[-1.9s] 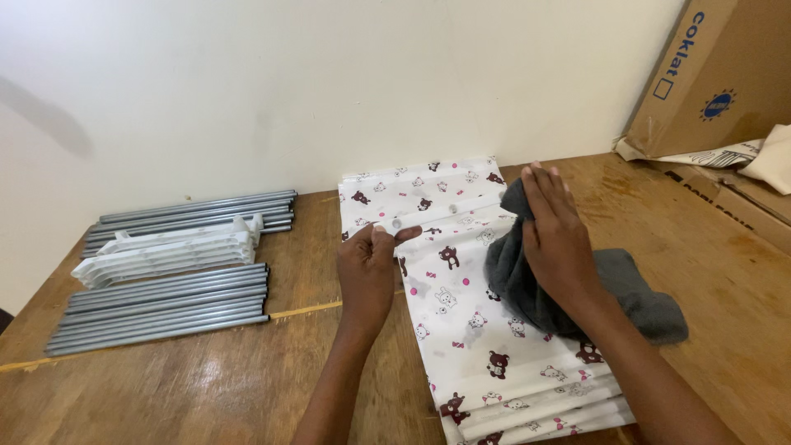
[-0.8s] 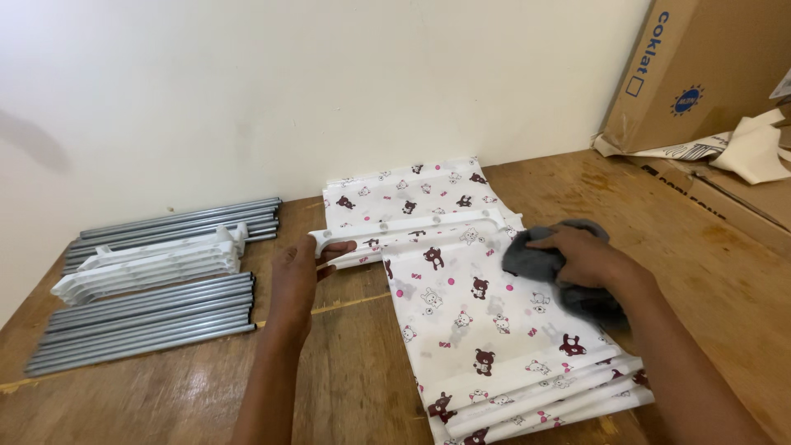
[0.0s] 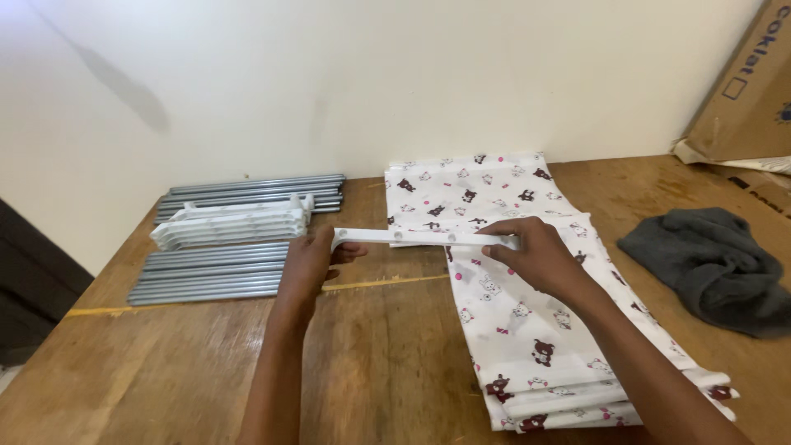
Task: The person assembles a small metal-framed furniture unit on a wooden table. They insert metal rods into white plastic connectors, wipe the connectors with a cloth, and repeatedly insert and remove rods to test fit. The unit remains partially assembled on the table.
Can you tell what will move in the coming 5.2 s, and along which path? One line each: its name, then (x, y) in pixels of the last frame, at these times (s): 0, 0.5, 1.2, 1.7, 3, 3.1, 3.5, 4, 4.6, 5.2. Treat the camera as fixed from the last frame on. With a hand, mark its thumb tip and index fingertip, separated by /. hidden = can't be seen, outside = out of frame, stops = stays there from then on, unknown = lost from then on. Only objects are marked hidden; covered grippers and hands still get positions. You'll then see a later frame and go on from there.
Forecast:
white plastic connector: (423, 236) (352, 290) (349, 296) (355, 295) (357, 293) (356, 289) (351, 287) (354, 289) (354, 294) (361, 295)
gray metal rod: hidden hidden hidden hidden hidden hidden hidden (286, 154) (455, 133) (440, 144)
left hand: (330, 229)/(350, 245) (286, 321)/(283, 319) (320, 302)/(324, 297) (321, 302)/(331, 297) (320, 300)/(332, 300) (320, 301)/(332, 299) (318, 301)/(331, 299) (319, 299)/(329, 297) (384, 285)/(388, 274) (413, 250)/(413, 235)
right hand: (490, 255)/(487, 240) (427, 268)/(418, 257) (424, 277)/(419, 266) (426, 273)/(423, 269) (357, 190)/(359, 187) (338, 179)/(338, 176) (328, 184)/(327, 183) (370, 184)/(375, 183) (427, 237)/(436, 233) (420, 237)/(424, 236)

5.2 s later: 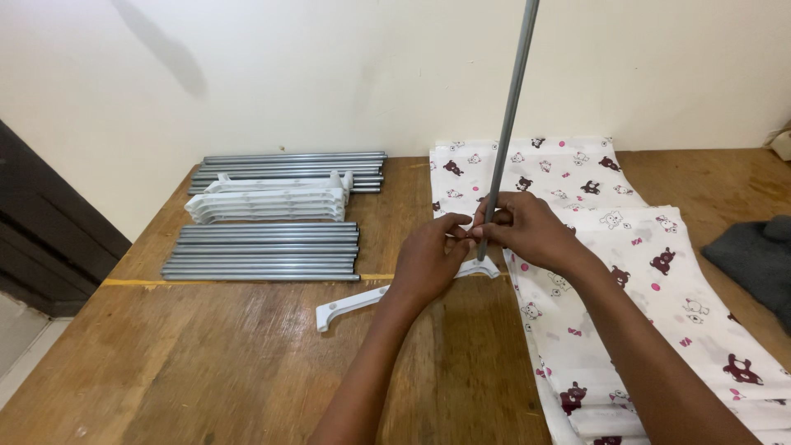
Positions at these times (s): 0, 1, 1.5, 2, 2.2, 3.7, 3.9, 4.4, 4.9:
white plastic connector: (405, 288) (405, 288) (405, 288) (405, 288) (405, 288) (417, 269) (418, 268) (426, 265) (425, 267)
gray metal rod: (507, 127) (510, 133) (504, 128) (518, 128) (515, 129) (509, 111) stops
gray metal rod: hidden hidden hidden hidden hidden hidden hidden (361, 70) (528, 106)
left hand: (468, 243)/(468, 227) (482, 194)/(480, 174) (497, 196)/(492, 182) (504, 205)/(495, 196) (502, 207)/(493, 199) (413, 279)/(413, 265) stops
right hand: (476, 230)/(480, 229) (475, 240)/(476, 236) (491, 241)/(489, 235) (495, 222)/(494, 222) (496, 224)/(494, 223) (379, 182)/(377, 178) (385, 181)/(381, 179) (414, 183)/(416, 176) (462, 241)/(465, 243)

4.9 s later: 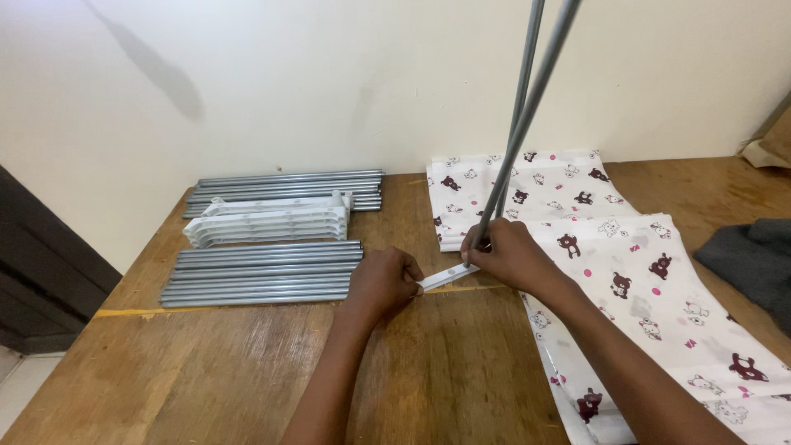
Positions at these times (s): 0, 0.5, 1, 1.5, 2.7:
gray metal rod: (514, 124) (514, 124) (514, 124) (514, 124) (541, 120)
gray metal rod: (523, 124) (494, 136) (454, 145) (456, 147) (512, 118)
left hand: (419, 291)/(419, 283) (428, 275)/(434, 276) (453, 236)/(446, 221) (454, 237)/(445, 230) (419, 291)/(421, 278)
right hand: (465, 255)/(467, 257) (450, 255)/(455, 251) (448, 270)/(451, 263) (448, 265)/(449, 258) (474, 230)/(477, 228)

